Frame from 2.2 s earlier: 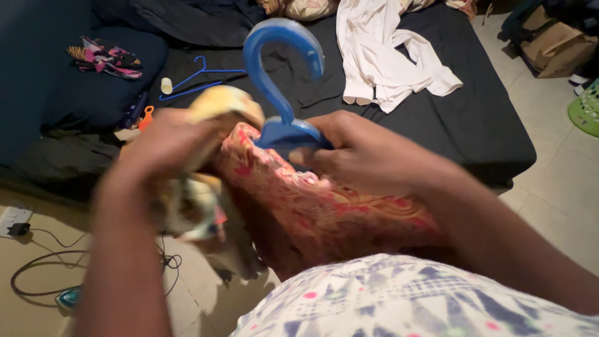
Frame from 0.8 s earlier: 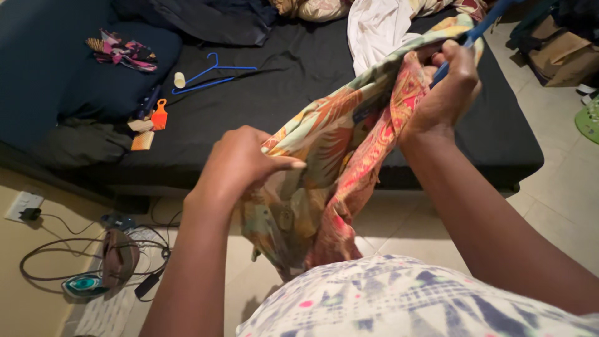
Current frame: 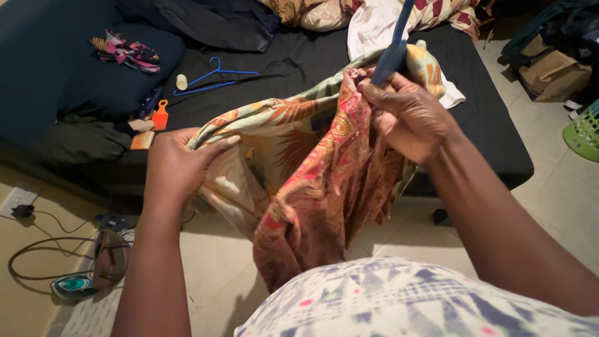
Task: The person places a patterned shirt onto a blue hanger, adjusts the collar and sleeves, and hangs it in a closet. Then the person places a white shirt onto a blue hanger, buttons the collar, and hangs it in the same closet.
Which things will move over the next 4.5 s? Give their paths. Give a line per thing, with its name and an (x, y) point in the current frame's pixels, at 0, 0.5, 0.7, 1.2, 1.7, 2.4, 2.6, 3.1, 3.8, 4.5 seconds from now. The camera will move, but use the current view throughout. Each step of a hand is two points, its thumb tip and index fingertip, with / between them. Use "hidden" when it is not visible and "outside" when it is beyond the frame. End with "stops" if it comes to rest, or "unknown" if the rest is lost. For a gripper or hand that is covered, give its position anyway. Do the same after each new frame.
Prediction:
thick blue plastic hanger: (390, 61) (380, 85) (366, 81) (369, 73) (401, 65) (450, 70) (444, 69) (385, 111) (405, 108) (418, 98)
green and yellow leaf-print shirt: (271, 140) (432, 122) (431, 138) (254, 138) (264, 154) (302, 172) (295, 169) (285, 179) (297, 196) (305, 181)
red paisley shirt: (323, 187) (296, 172) (300, 168) (329, 181) (339, 175) (388, 166) (377, 171) (340, 189) (354, 188) (361, 183)
left hand: (237, 139)/(227, 140) (229, 146)/(223, 131) (232, 129)/(235, 101) (287, 176)/(280, 169) (217, 172)/(186, 149) (215, 252)/(214, 250) (185, 208)/(183, 212) (314, 93)/(320, 106) (337, 107)/(317, 100) (328, 97)/(327, 84)
right hand: (370, 86)/(368, 75) (340, 101)/(348, 99) (323, 97)/(331, 99) (340, 71)/(343, 68) (369, 55)/(366, 57) (411, 72)/(424, 73) (400, 73)/(421, 71) (343, 118)/(348, 114) (369, 107)/(369, 105) (397, 93)/(391, 96)

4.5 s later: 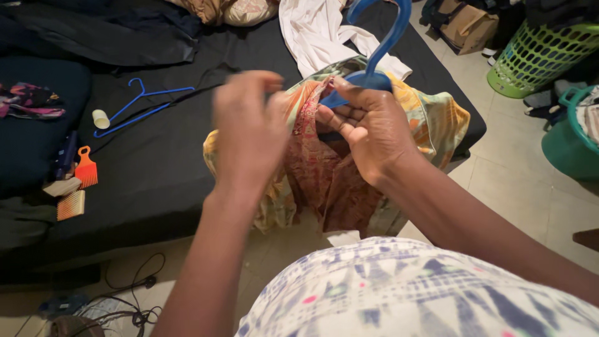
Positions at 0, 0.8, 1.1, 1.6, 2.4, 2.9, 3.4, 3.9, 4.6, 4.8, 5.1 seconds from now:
thick blue plastic hanger: (365, 84) (335, 131) (324, 144) (301, 132) (303, 79) (263, 21) (257, 18) (277, 53) (288, 65) (293, 74) (315, 84)
green and yellow leaf-print shirt: (271, 187) (252, 226) (364, 175) (361, 176) (256, 204) (246, 197) (233, 201) (241, 204) (244, 196) (244, 191) (240, 197)
red paisley shirt: (328, 178) (318, 193) (306, 195) (300, 187) (306, 161) (283, 139) (277, 134) (286, 145) (311, 162) (313, 164) (314, 168)
left hand: (278, 97)/(274, 83) (292, 159)/(300, 129) (286, 159)/(289, 139) (263, 136)/(257, 106) (259, 101)/(242, 81) (215, 61)/(203, 36) (215, 57)/(194, 37) (234, 76)/(221, 37) (249, 90)/(257, 49) (252, 91)/(242, 55) (270, 99)/(254, 61)
right hand: (345, 83)/(339, 87) (365, 98)/(359, 111) (340, 106)/(345, 116) (348, 101)/(340, 113) (387, 50)/(402, 84) (341, 208)/(341, 208) (340, 104)/(357, 78) (387, 20)/(378, 30) (396, 56)/(399, 63) (387, 96)/(391, 73) (332, 5)/(320, 30)

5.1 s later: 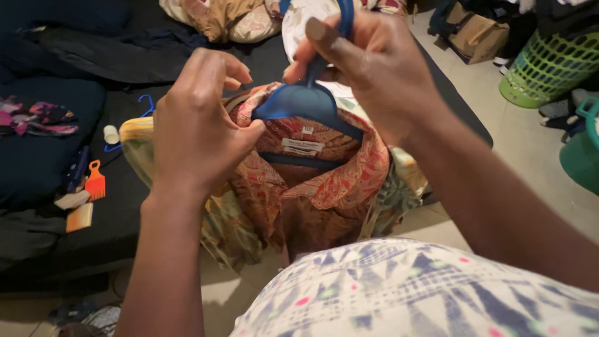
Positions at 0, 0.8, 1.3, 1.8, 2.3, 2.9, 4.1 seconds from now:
thick blue plastic hanger: (301, 103) (327, 121) (344, 126) (336, 120) (330, 125) (332, 116) (189, 65)
green and yellow leaf-print shirt: (229, 220) (246, 208) (256, 213) (253, 208) (264, 226) (270, 234) (212, 242)
red paisley shirt: (304, 187) (319, 196) (336, 194) (335, 195) (334, 197) (335, 196) (241, 163)
left hand: (259, 118)/(240, 83) (235, 149)/(236, 144) (267, 141)/(264, 142) (286, 90)/(280, 95) (307, 118)/(301, 138) (305, 159)/(306, 120) (170, 99)/(156, 71)
right hand: (310, 27)/(302, 50) (331, 46)/(330, 68) (346, 47)/(346, 67) (355, 26)/(358, 55) (337, 39)/(334, 52) (363, 55)/(349, 31) (380, 61)/(391, 62)

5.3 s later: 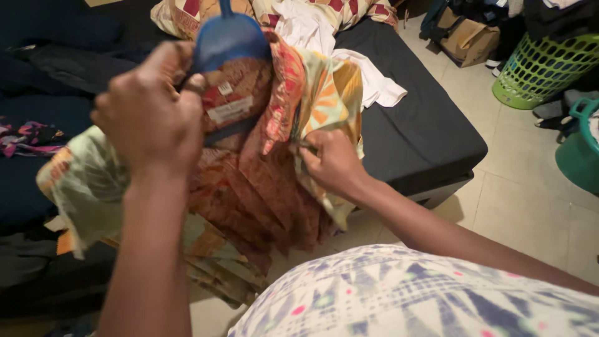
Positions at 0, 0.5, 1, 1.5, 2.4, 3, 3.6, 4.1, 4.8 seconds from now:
thick blue plastic hanger: (229, 42) (217, 55) (272, 94) (309, 54) (283, 54) (276, 59) (287, 48) (284, 29) (272, 16)
green and yellow leaf-print shirt: (323, 122) (331, 138) (354, 190) (241, 206) (205, 163) (213, 148) (231, 145) (227, 123) (214, 130)
red paisley shirt: (248, 168) (244, 164) (278, 189) (302, 165) (286, 146) (279, 130) (289, 125) (289, 116) (286, 113)
left hand: (195, 70)/(190, 51) (188, 85)/(185, 58) (250, 116)/(245, 92) (221, 134)/(182, 124) (280, 233)/(279, 238) (131, 114)/(136, 118) (215, 107)/(188, 84) (238, 134)/(244, 137) (265, 124)/(248, 111)
right hand: (300, 146)/(308, 149) (369, 101)/(382, 107) (276, 96)/(287, 84) (321, 53)/(330, 50) (292, 47)/(300, 50) (283, 55)/(285, 56) (294, 43)/(298, 46) (290, 22)/(295, 31) (280, 8)/(293, 10)

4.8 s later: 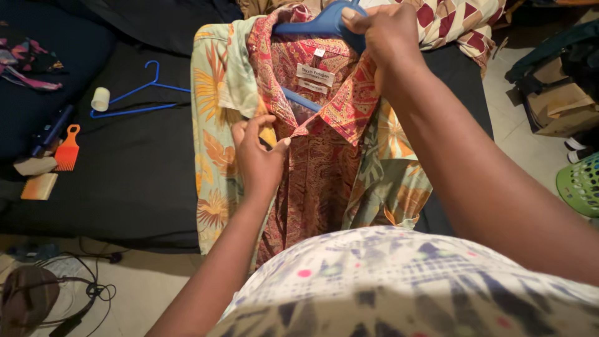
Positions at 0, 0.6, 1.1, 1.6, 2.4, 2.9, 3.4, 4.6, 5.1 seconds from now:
thick blue plastic hanger: (334, 21) (331, 20) (335, 16) (331, 24) hidden hidden hidden (372, 37) (387, 69)
green and yellow leaf-print shirt: (225, 140) (235, 162) (234, 164) (222, 164) (235, 167) (241, 174) (250, 176) (321, 172) (334, 188)
red paisley shirt: (314, 140) (311, 129) (312, 130) (306, 120) hidden hidden hidden (342, 110) (351, 129)
left hand: (286, 145)/(271, 125) (373, 187)/(346, 176) (332, 187)/(332, 181) (296, 179)/(298, 166) (299, 168)/(297, 160) (342, 187)/(298, 152) (308, 169)/(305, 161) (301, 163)/(298, 155) (320, 182)/(316, 177)
right hand: (347, 14)/(363, 19) (355, 9)/(371, 20) (369, 8)/(386, 11) outside unknown

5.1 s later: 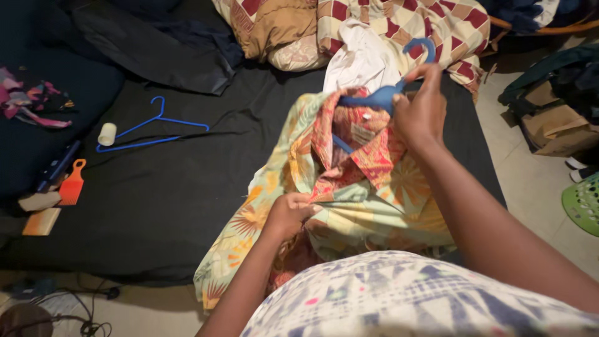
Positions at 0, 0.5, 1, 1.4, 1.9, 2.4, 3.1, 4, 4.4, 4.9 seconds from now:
thick blue plastic hanger: (381, 98) (383, 94) (376, 57) (360, 49) (363, 70) (359, 73) (374, 79) (338, 117) (358, 110) (352, 124)
green and yellow leaf-print shirt: (332, 213) (332, 210) (329, 209) (245, 161) (268, 176) (277, 175) (321, 202) (339, 207) (351, 203) (349, 205)
red paisley shirt: (348, 154) (354, 151) (345, 142) (325, 159) (324, 156) (334, 140) (344, 135) (356, 169) (364, 162) (372, 166)
left hand: (318, 207)/(314, 201) (314, 197)/(318, 192) (318, 194)/(304, 183) (273, 171)/(244, 169) (272, 186)/(257, 183) (334, 215)/(308, 197) (293, 190)/(292, 198) (327, 163)/(322, 173) (329, 187)/(324, 192) (333, 174)/(337, 174)
right hand: (398, 95)/(411, 81) (375, 108)/(377, 107) (379, 82)/(380, 61) (363, 74)/(364, 53) (376, 79)/(369, 61) (370, 82)/(364, 65) (389, 88)/(378, 80) (337, 162)/(335, 152) (351, 146)/(358, 145) (354, 157)/(359, 155)

